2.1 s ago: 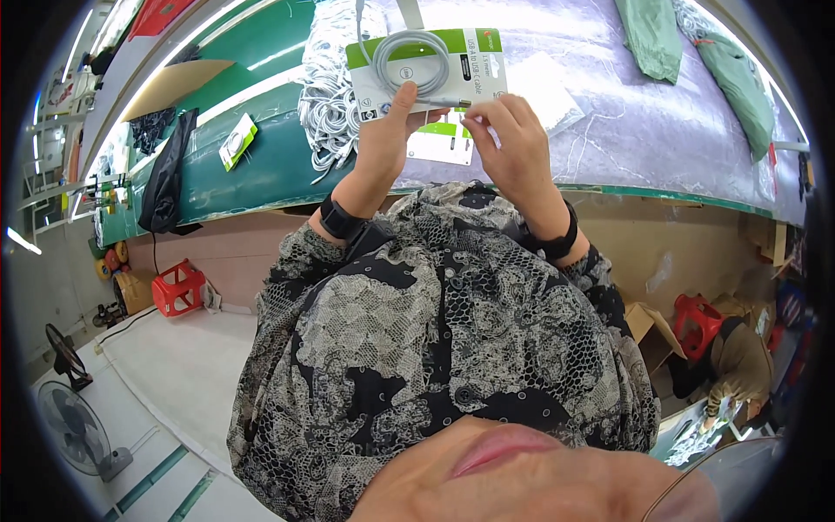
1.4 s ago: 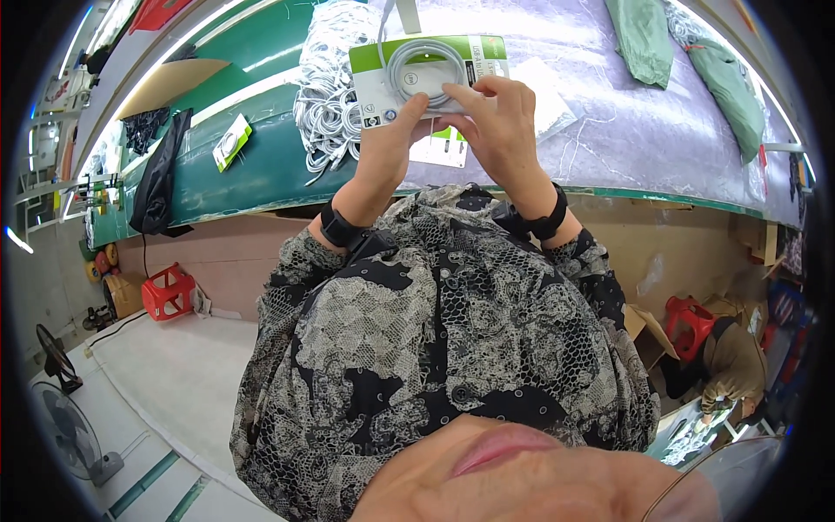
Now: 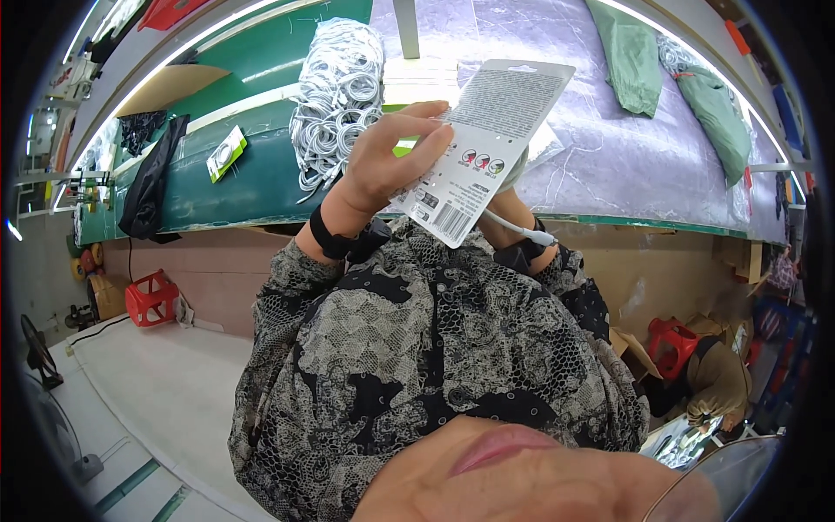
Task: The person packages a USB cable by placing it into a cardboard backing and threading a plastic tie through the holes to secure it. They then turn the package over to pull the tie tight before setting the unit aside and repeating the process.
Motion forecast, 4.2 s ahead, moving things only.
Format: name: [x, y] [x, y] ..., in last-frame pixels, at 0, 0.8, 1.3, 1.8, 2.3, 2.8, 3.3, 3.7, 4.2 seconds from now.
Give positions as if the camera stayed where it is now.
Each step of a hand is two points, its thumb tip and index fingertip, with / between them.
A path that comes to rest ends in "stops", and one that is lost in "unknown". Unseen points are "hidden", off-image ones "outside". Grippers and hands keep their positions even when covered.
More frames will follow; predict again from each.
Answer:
green and white cardboard backing: [485, 147] [486, 165] [488, 172] [478, 173] [411, 92] [411, 99] [410, 103] [403, 100] [417, 99]
coiled white USB cable: [514, 170] hidden hidden hidden [423, 97] [423, 103] [429, 105] [412, 96] [431, 97]
left hand: [438, 150]/[454, 132] [436, 158]/[444, 145] [435, 159]/[441, 150] [434, 162]/[436, 149] [413, 122]/[406, 103] [411, 128]/[400, 109] [416, 136]/[404, 121] [410, 128]/[403, 113] [416, 127]/[411, 115]
right hand: [472, 164]/[453, 138] [429, 201]/[435, 143] [432, 201]/[437, 146] [435, 191]/[435, 158] [449, 134]/[447, 120] [449, 138]/[445, 124] [442, 137]/[441, 124] [438, 128]/[435, 118] [437, 129]/[434, 116]

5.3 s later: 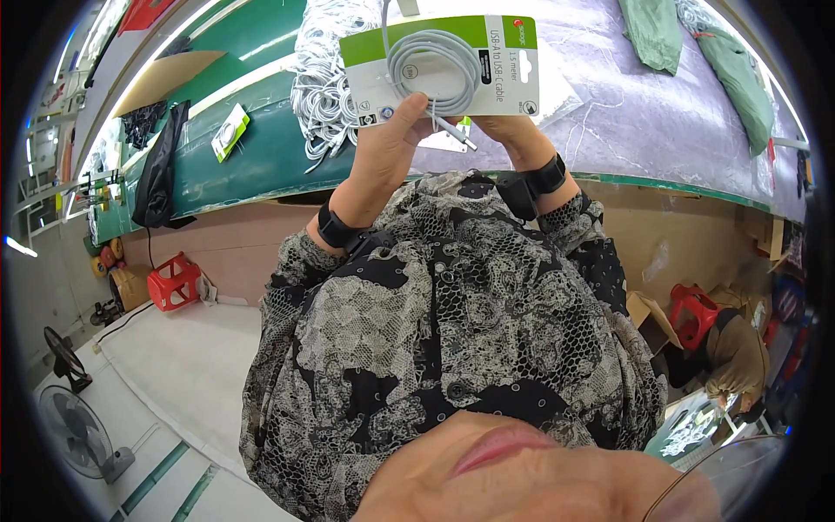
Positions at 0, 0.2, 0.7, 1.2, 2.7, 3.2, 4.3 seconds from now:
green and white cardboard backing: [440, 68] [438, 76] [427, 70] [428, 75] [418, 84] [428, 83] [417, 87]
coiled white USB cable: [433, 72] [434, 83] [423, 75] [413, 77] [418, 84] [423, 83] [424, 90]
thin white plastic tie: [434, 117] [434, 121] [421, 118] [414, 116] [418, 110] hidden hidden
left hand: [417, 98]/[424, 78] [417, 104]/[418, 82] [410, 106]/[402, 80] [407, 108]/[399, 80] [402, 108]/[403, 89] [409, 111]/[419, 103] [410, 129]/[413, 112]
right hand: [443, 102]/[438, 80] [441, 105]/[435, 85] [439, 101]/[439, 75] [429, 112]/[428, 85] [461, 106]/[458, 96] [455, 114]/[442, 106] [438, 113]/[442, 106]

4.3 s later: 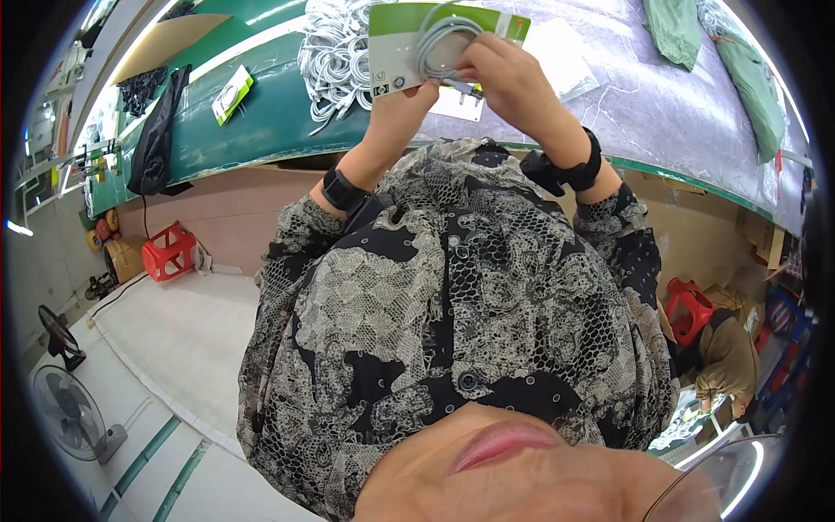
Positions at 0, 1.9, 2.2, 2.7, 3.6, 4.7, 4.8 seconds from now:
green and white cardboard backing: [444, 47] [448, 52] [433, 47] [454, 65] [457, 43] stops
coiled white USB cable: [450, 51] [445, 49] [424, 44] [453, 54] [455, 43] [462, 54] [463, 53]
thin white plastic tie: hidden hidden hidden [448, 80] [462, 70] [469, 30] [468, 29]
left hand: [431, 90]/[436, 73] [431, 68]/[444, 64] [422, 60]/[431, 54] [422, 69]/[439, 72] [410, 65]/[433, 60] [426, 62]/[435, 47] [431, 66]/[438, 50]
right hand: [465, 74]/[470, 67] [449, 76]/[438, 61] [520, 58]/[522, 38] [455, 87]/[452, 77] [494, 56]/[475, 50] [471, 86]/[463, 73] [476, 88]/[466, 75]

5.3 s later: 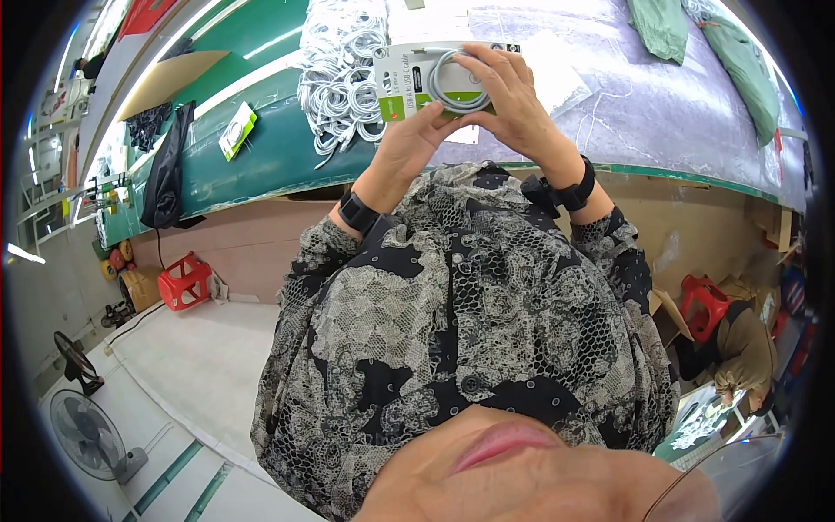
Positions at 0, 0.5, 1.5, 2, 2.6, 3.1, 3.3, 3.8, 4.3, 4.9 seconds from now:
green and white cardboard backing: [449, 80] [450, 84] [438, 96] [379, 119] [379, 83] [393, 35] [379, 36] stops
coiled white USB cable: [461, 81] [460, 80] [452, 92] [384, 114] [380, 79] [385, 35] [370, 38] stops
thin white plastic tie: hidden hidden hidden [491, 92] [475, 79] [416, 78] [406, 76] [397, 74] stops
left hand: [437, 104]/[440, 80] [438, 102]/[442, 86] [424, 111]/[421, 93] [363, 135]/[359, 119] [356, 105]/[364, 95] [356, 66]/[375, 58] [352, 65]/[369, 62] [349, 67]/[364, 70] stops
right hand: [471, 109]/[463, 61] [473, 103]/[461, 68] [475, 102]/[475, 87] [501, 97]/[503, 92] [486, 87]/[487, 84] [441, 90]/[446, 89] [431, 81]/[435, 81] [422, 78]/[426, 76] [422, 79]/[426, 76] [419, 84]/[424, 80]

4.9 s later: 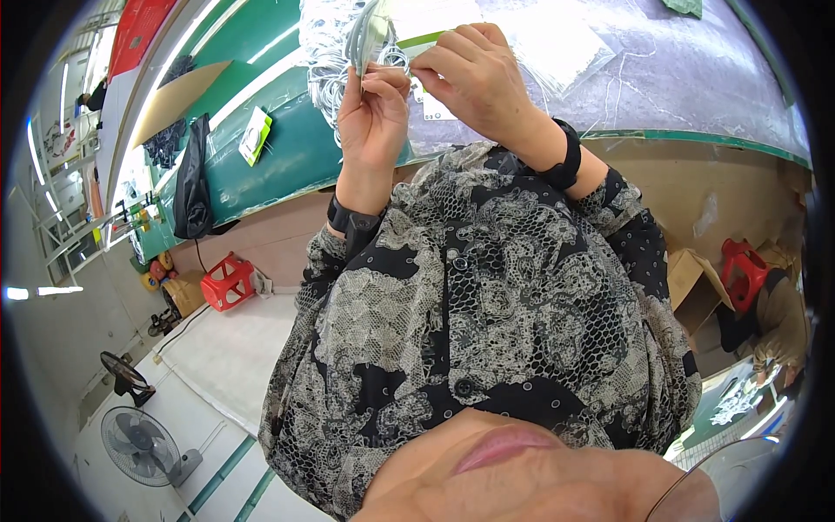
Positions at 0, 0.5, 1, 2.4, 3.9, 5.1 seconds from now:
green and white cardboard backing: [373, 31] [374, 41] [366, 44] [393, 48] [442, 84] [466, 74]
coiled white USB cable: [359, 34] [365, 42] hidden [412, 44] [464, 85] hidden
thin white plastic tie: [398, 68] [401, 76] [389, 79] [425, 93] hidden outside
left hand: [345, 69]/[361, 70] [349, 76]/[365, 76] [343, 82]/[360, 78] [391, 84]/[393, 64] [433, 108]/[431, 85] [433, 95]/[411, 60]
right hand: [424, 72]/[428, 67] [424, 74]/[429, 69] [415, 81]/[420, 76] [475, 87]/[469, 69] [469, 116]/[458, 100] [453, 95]/[453, 79]

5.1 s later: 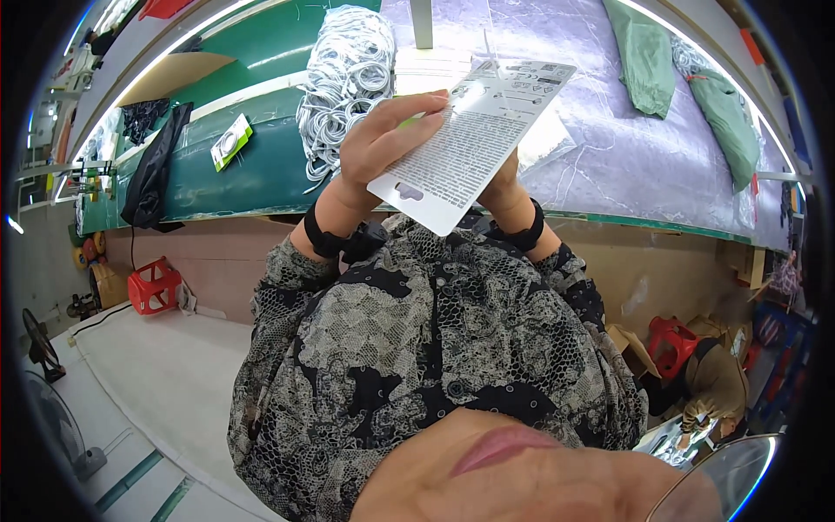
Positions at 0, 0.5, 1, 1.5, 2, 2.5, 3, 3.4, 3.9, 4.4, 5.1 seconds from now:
green and white cardboard backing: [475, 137] [486, 155] [487, 160] [486, 161] [460, 106] [427, 94] [429, 95] [431, 98] [472, 153] [490, 163] [457, 102]
coiled white USB cable: hidden hidden hidden hidden [487, 107] [461, 98] [461, 99] [462, 102] hidden hidden [468, 103]
thin white plastic tie: [487, 46] [504, 70] [511, 77] [517, 70] [486, 101] [458, 129] [457, 127] [458, 129] hidden hidden [456, 140]
left hand: [442, 147]/[441, 115] [453, 160]/[452, 128] [450, 163]/[454, 135] [450, 163]/[456, 135] [441, 148]/[438, 118] [413, 129]/[405, 104] [417, 131]/[409, 107] [417, 134]/[411, 109] [452, 160]/[448, 134] [460, 174]/[462, 150] [427, 128]/[442, 114]
right hand: [445, 153]/[449, 140] [450, 187]/[444, 154] [446, 185]/[434, 146] [462, 172]/[441, 148] [524, 151]/[525, 122] [476, 133]/[478, 122] [473, 132]/[475, 121] [473, 133]/[476, 122] [484, 139]/[489, 129] [483, 148]/[492, 134] [472, 125]/[472, 105]

